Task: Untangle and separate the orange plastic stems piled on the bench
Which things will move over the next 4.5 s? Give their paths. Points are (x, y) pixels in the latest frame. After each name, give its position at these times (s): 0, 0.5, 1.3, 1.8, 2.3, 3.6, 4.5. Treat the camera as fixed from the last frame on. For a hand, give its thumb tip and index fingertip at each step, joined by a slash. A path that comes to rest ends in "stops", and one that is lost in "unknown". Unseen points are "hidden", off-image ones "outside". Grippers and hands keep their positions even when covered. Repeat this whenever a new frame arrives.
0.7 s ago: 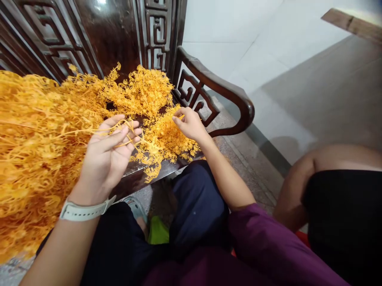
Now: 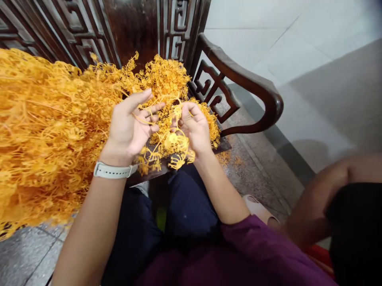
orange branched plastic stem: (164, 130) (145, 108) (165, 116) (153, 112) (149, 127) (134, 118) (128, 116)
left hand: (148, 83)/(155, 97) (136, 90)/(128, 98) (184, 136)/(174, 137) (151, 100)/(146, 109) (172, 116)/(166, 117) (169, 119)/(163, 127) (165, 122)/(166, 134)
right hand: (183, 103)/(181, 108) (177, 102)/(174, 113) (212, 96)/(190, 105) (166, 112)/(162, 119) (159, 121)/(165, 121) (169, 112)/(168, 123) (168, 115)/(169, 120)

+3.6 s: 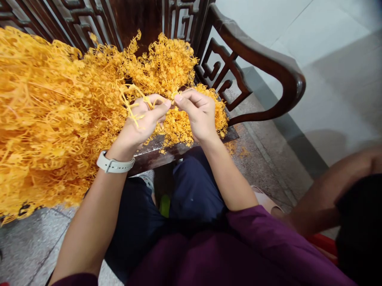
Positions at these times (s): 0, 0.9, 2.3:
orange branched plastic stem: (137, 102) (132, 98) (111, 96)
left hand: (175, 102)/(169, 112) (171, 105)/(172, 118) (164, 87)/(163, 110)
right hand: (175, 93)/(174, 107) (174, 97)/(175, 104) (205, 75)/(203, 94)

